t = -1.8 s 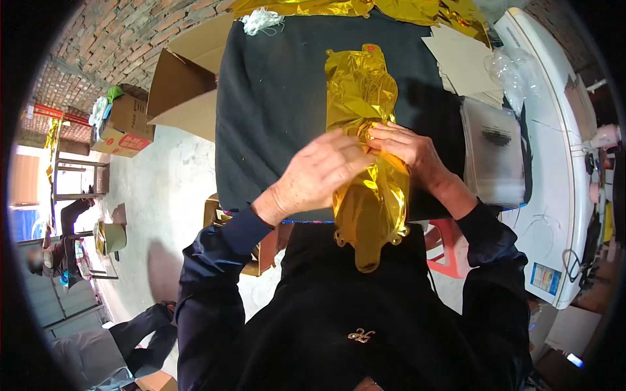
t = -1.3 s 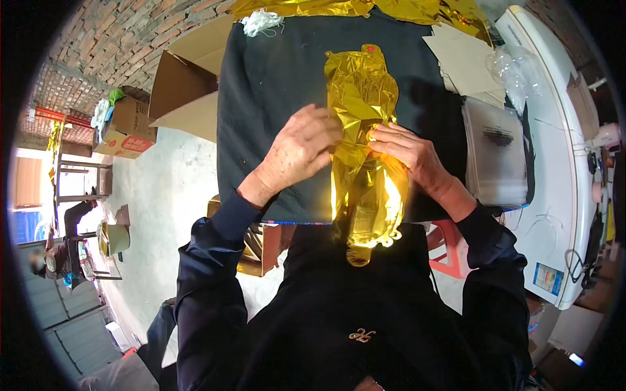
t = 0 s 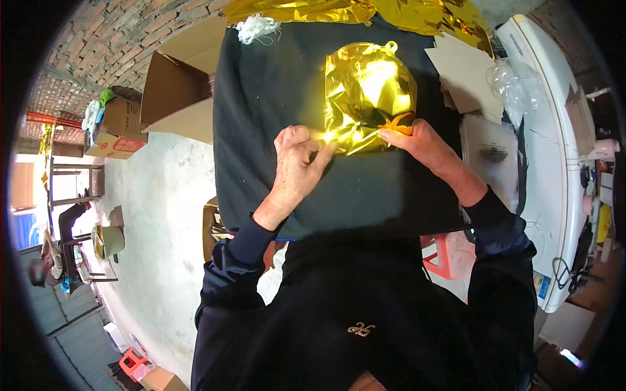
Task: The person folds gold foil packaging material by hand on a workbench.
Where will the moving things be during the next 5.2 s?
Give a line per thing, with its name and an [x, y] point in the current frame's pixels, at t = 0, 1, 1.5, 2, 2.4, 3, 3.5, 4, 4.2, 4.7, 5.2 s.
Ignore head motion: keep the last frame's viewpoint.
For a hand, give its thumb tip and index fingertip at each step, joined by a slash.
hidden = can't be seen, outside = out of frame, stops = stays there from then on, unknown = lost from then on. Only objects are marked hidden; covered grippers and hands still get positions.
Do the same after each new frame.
gold foil balloon: [369, 100] [362, 102] [359, 102] [356, 104] [356, 101] [355, 101] [354, 102] [353, 104] [353, 104] [354, 106] [357, 107]
left hand: [331, 148]/[323, 144] [333, 146]/[325, 142] [328, 144]/[323, 141] [327, 126]/[320, 128] [327, 123]/[317, 124] [326, 100]/[316, 104] [323, 84]/[314, 91] [327, 90]/[314, 73] [359, 114]/[360, 84] [353, 116]/[360, 90] [354, 117]/[361, 91]
right hand: [381, 134]/[381, 133] [374, 114]/[374, 121] [373, 115]/[373, 120] [370, 118]/[369, 123] [370, 118]/[367, 119] [370, 119]/[366, 121] [369, 119]/[365, 119] [368, 119]/[368, 123] [367, 120]/[369, 124] [368, 117]/[370, 125] [399, 116]/[397, 115]

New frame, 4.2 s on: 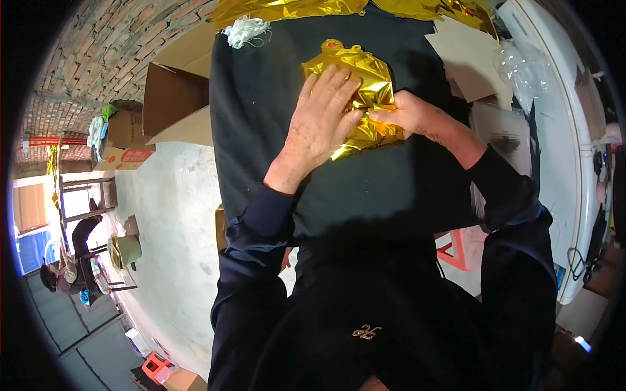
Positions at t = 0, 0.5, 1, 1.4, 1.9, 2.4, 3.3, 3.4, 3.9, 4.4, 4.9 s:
left hand: [359, 112]/[357, 80] [353, 115]/[358, 86] [355, 115]/[360, 86] [354, 115]/[361, 88] [352, 114]/[354, 81] [334, 158]/[327, 153] [340, 153]/[328, 150] [345, 153]/[331, 149] [348, 150]/[337, 144] [348, 152]/[341, 143] [345, 144]/[335, 143]
right hand: [369, 117]/[372, 120] [370, 114]/[373, 121] [403, 110]/[400, 109] [395, 126]/[399, 142] [391, 130]/[399, 145] [394, 128]/[402, 146] [394, 127]/[401, 146] [394, 128]/[401, 147] [390, 131]/[396, 141] stops

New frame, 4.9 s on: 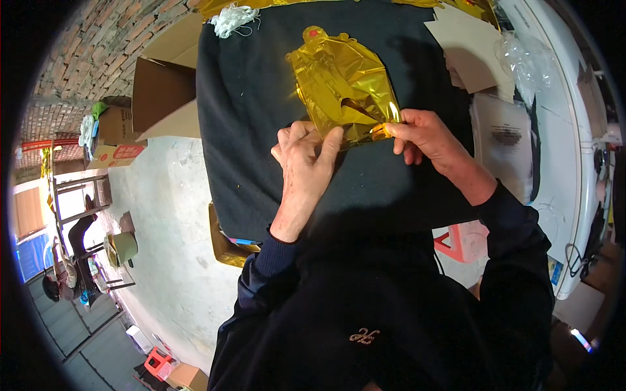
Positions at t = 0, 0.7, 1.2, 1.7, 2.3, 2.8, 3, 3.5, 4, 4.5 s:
gold foil balloon: [345, 89] [347, 88] [349, 90] [350, 89] [348, 78] [347, 84] [346, 84] [346, 83] [329, 46] [366, 172]
left hand: [340, 136]/[329, 136] [356, 129]/[333, 81] [357, 120]/[358, 86] [353, 118]/[356, 86] [367, 160]/[362, 111] [369, 158]/[361, 110] [368, 157]/[360, 110] [366, 157]/[360, 111] [303, 84]/[246, 37] [348, 202]/[360, 195]
right hand: [388, 124]/[391, 136] [387, 125]/[392, 136] [387, 123]/[392, 135] [365, 179]/[360, 138] [361, 182]/[358, 134] [396, 109]/[399, 84] [374, 71]/[379, 58] [349, 70]/[353, 65] [367, 63]/[367, 41] [404, 182]/[394, 171]

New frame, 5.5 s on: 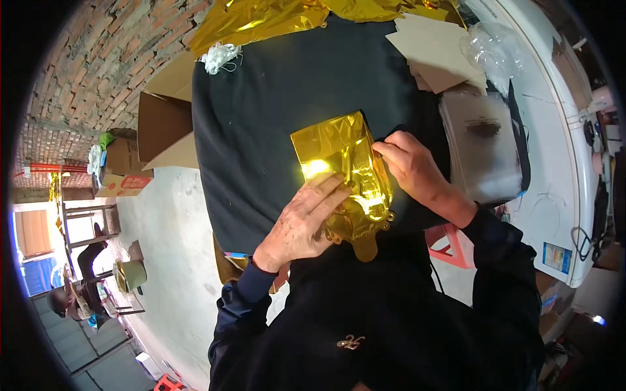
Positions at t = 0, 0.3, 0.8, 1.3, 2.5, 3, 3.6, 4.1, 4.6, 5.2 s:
left hand: [329, 229]/[348, 192] [315, 213]/[337, 165] [335, 152]/[337, 117] [336, 148]/[336, 116] [348, 159]/[348, 126] [347, 158]/[344, 123] [325, 147]/[316, 113] [342, 157]/[337, 122] [333, 150]/[327, 118] [322, 118]/[310, 121]
right hand: [388, 158]/[376, 146] [389, 157]/[376, 145] [386, 159]/[373, 141] [375, 149]/[375, 141] [359, 115]/[367, 117] [359, 121]/[369, 122] [360, 122]/[369, 119] [347, 136]/[346, 111] [342, 169]/[338, 119] [342, 169]/[333, 123]

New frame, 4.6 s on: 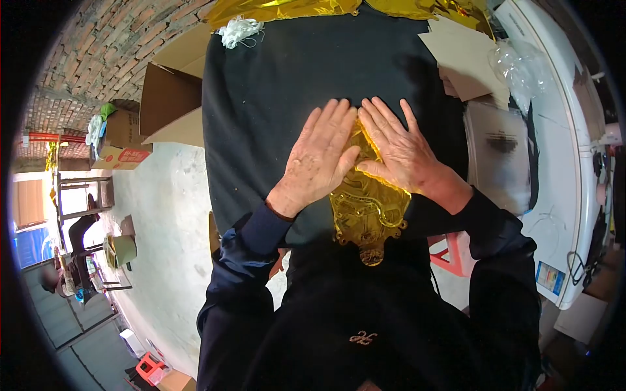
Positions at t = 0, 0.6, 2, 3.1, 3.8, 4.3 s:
gold foil balloon: [365, 180] [362, 182] [367, 188] [363, 206] [363, 178] [359, 176]
left hand: [355, 145]/[353, 109] [346, 109]/[331, 110] [371, 160]/[379, 115] [369, 184]/[382, 148] [343, 189]/[354, 156] [338, 199]/[327, 198]
right hand: [360, 165]/[362, 112] [360, 165]/[357, 115] [364, 167]/[364, 118] [385, 234]/[371, 227] [387, 200]/[383, 195] [380, 196]/[386, 194]

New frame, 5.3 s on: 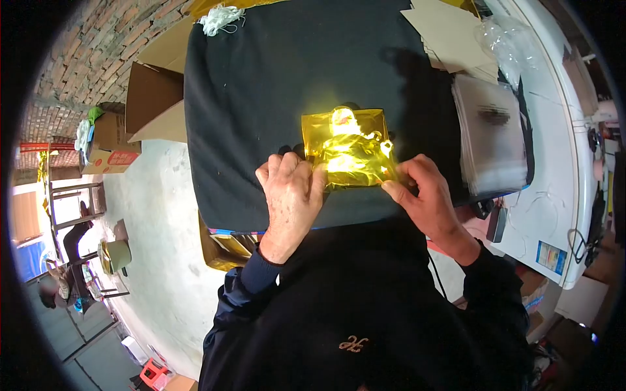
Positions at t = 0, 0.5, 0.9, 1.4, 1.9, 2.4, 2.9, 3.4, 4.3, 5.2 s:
left hand: [319, 171]/[310, 175] [323, 166]/[311, 172] [322, 165]/[308, 174] [360, 197]/[352, 154] [377, 204]/[369, 152] unknown
right hand: [387, 183]/[397, 173] [386, 175]/[398, 181] [386, 176]/[396, 181] [385, 176]/[397, 180] [389, 177]/[399, 178] [396, 181]/[406, 184] [386, 204]/[384, 193] [398, 193]/[394, 179] [374, 148]/[377, 137] [374, 148]/[355, 115]

